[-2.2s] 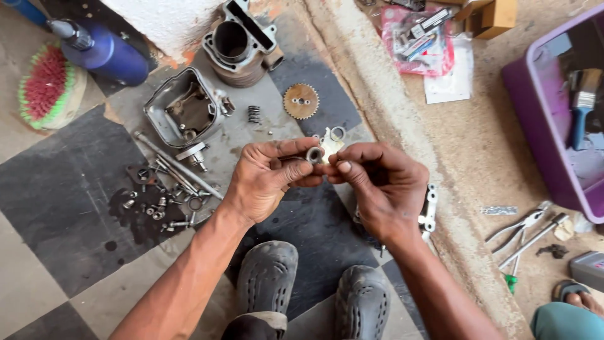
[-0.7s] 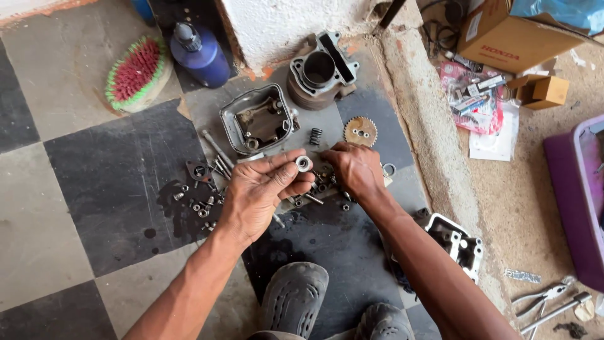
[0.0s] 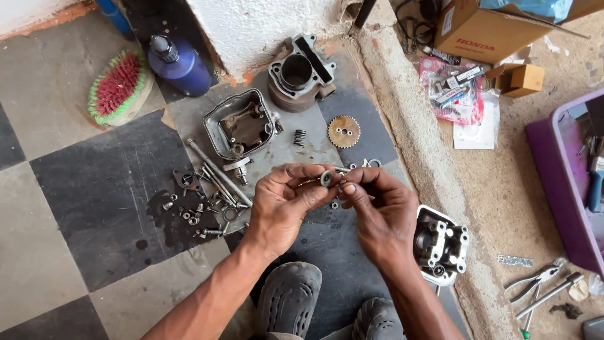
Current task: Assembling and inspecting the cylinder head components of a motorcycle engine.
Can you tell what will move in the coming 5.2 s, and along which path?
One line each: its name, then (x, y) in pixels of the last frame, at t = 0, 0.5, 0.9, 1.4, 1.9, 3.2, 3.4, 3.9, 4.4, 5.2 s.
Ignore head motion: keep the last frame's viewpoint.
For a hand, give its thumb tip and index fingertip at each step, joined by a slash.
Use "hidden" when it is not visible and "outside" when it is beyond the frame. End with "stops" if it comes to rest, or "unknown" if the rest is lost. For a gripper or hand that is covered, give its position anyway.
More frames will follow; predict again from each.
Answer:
aluminium cylinder head: (438, 246) (438, 246) (438, 246) (438, 246) (438, 246) (438, 246) (434, 245) (429, 243) (430, 244) (427, 239)
round valve spring retainer: (328, 178) (333, 181) (332, 178) (406, 251) (461, 305) (441, 272) (437, 270) (437, 269) (436, 270) (432, 265)
left hand: (322, 189)/(321, 172) (329, 195)/(325, 179) (328, 192)/(326, 177) (390, 292)/(395, 282) (433, 275)/(430, 232) (441, 278)/(423, 227) (440, 276)/(419, 226) (441, 272)/(419, 225) (442, 268)/(417, 222) (439, 261)/(423, 237)
right hand: (345, 187)/(346, 179) (339, 183)/(343, 182) (342, 193)/(339, 184) (404, 292)/(405, 276) (464, 310)/(464, 302) (445, 274)/(452, 282) (444, 274)/(465, 277) (439, 272)/(461, 246) (437, 272)/(455, 247) (430, 267)/(436, 248)

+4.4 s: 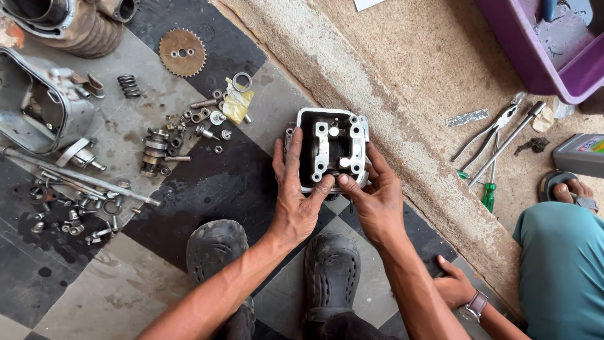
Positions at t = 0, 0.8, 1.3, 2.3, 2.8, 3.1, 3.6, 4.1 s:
left hand: (334, 178)/(299, 132) (330, 171)/(313, 147) (325, 169)/(308, 151) (322, 172)/(311, 149) (323, 172)/(311, 154) (323, 175)/(311, 155) (325, 175)/(312, 147) (359, 153)/(300, 115)
right hand: (339, 180)/(366, 141) (335, 176)/(344, 149) (333, 174)/(345, 146) (340, 178)/(346, 150) (334, 178)/(345, 150) (334, 179)/(347, 147) (346, 179)/(351, 149) (344, 187)/(351, 153)

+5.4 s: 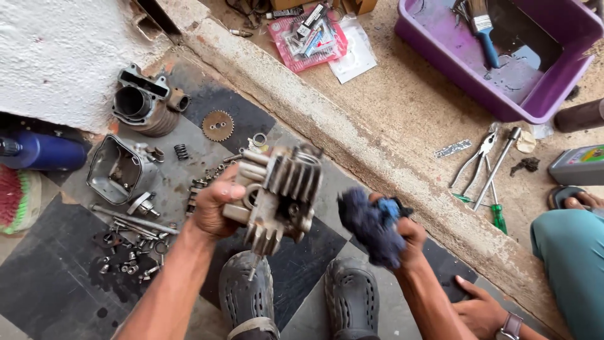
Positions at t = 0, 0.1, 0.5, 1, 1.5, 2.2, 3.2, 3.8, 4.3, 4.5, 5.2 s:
aluminium cylinder head: (276, 198) (288, 200) (317, 213) (328, 219) (328, 193) (332, 186) (324, 184) stops
left hand: (239, 192)/(278, 166) (248, 194)/(289, 167) (296, 235)/(321, 156) (300, 223)/(364, 215) (294, 206)/(365, 201) (333, 196)/(364, 201) (158, 156)/(155, 133) (190, 163)/(192, 160) (185, 160)/(188, 152) (202, 164)/(207, 160) (244, 166)/(238, 154)
right hand: (391, 230)/(373, 204) (396, 235)/(375, 217) (333, 232)/(342, 209) (380, 202)/(335, 203) (364, 193)/(351, 199) (378, 198)/(363, 180) (382, 196)/(377, 191) (303, 221)/(306, 220) (260, 261)/(255, 257) (254, 263)/(252, 258) (260, 262)/(259, 257)

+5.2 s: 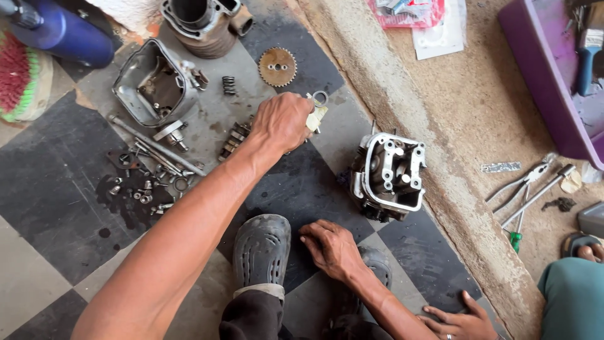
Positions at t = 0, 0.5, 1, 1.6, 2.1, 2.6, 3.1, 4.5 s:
valve coil spring: (228, 86) (228, 86) (228, 86) (311, 141) (402, 201) (394, 197) stops
left hand: (308, 131)/(306, 115) (298, 84)/(302, 83) (234, 140)/(226, 120) (318, 193)/(318, 169) (378, 158)/(371, 136) (357, 149)/(349, 126) (246, 115)/(245, 101) (305, 210)/(306, 199)
right hand: (304, 238)/(304, 232) (306, 239)/(304, 231) (295, 180)/(288, 169) (326, 213)/(341, 194) (396, 207)/(412, 199) (395, 206)/(413, 197) (399, 211)/(406, 212) (309, 212)/(310, 203)

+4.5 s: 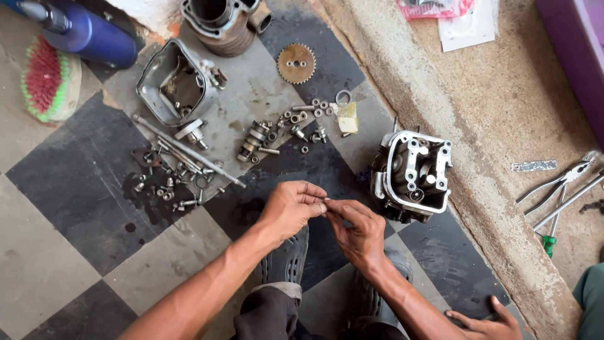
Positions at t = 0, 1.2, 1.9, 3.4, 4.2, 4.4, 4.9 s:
round valve spring retainer: (325, 204) hidden (351, 209) (265, 180) (432, 211) (474, 231) (509, 243)
left hand: (323, 207)/(325, 197) (257, 166)/(254, 166) (336, 212)/(346, 197) (253, 184)/(265, 176) (417, 195)/(427, 210) (455, 214)/(466, 231) (491, 227)/(499, 237)
right hand: (328, 211)/(329, 202) (353, 235)/(351, 229) (361, 216)/(362, 205) (302, 121)/(300, 125) (518, 226)/(510, 232) (524, 259)/(543, 263) (525, 253)/(551, 264)

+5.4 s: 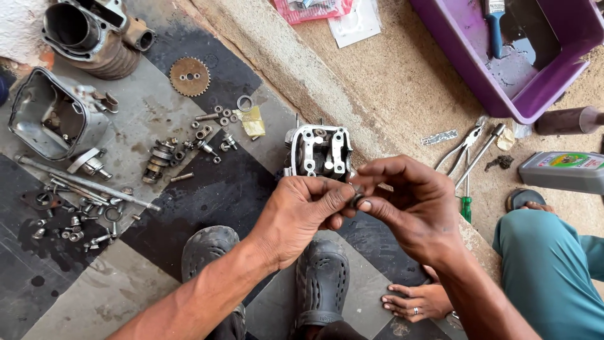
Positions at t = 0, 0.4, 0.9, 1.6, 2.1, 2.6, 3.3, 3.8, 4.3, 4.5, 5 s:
round valve spring retainer: (358, 201) (373, 228) (324, 187) (320, 182) (319, 182) (319, 181) (319, 181) (318, 183) (319, 180) (317, 180) (318, 185)
left hand: (349, 192)/(357, 197) (329, 236)/(327, 238) (295, 182)/(275, 151) (316, 191)/(279, 141) (311, 194)/(287, 150) (308, 194)/(287, 151) (314, 194)/(287, 151) (317, 185)/(287, 152) (314, 183)/(274, 148) (312, 180)/(277, 143) (314, 184)/(285, 181)
right hand: (364, 205)/(363, 175) (373, 228)/(378, 222) (330, 186)/(330, 180) (323, 185)/(344, 181) (325, 189)/(328, 174) (324, 192)/(318, 177) (315, 199)/(320, 168) (324, 184)/(335, 160) (321, 181)/(327, 164) (322, 179)/(326, 165) (324, 185)/(327, 172)

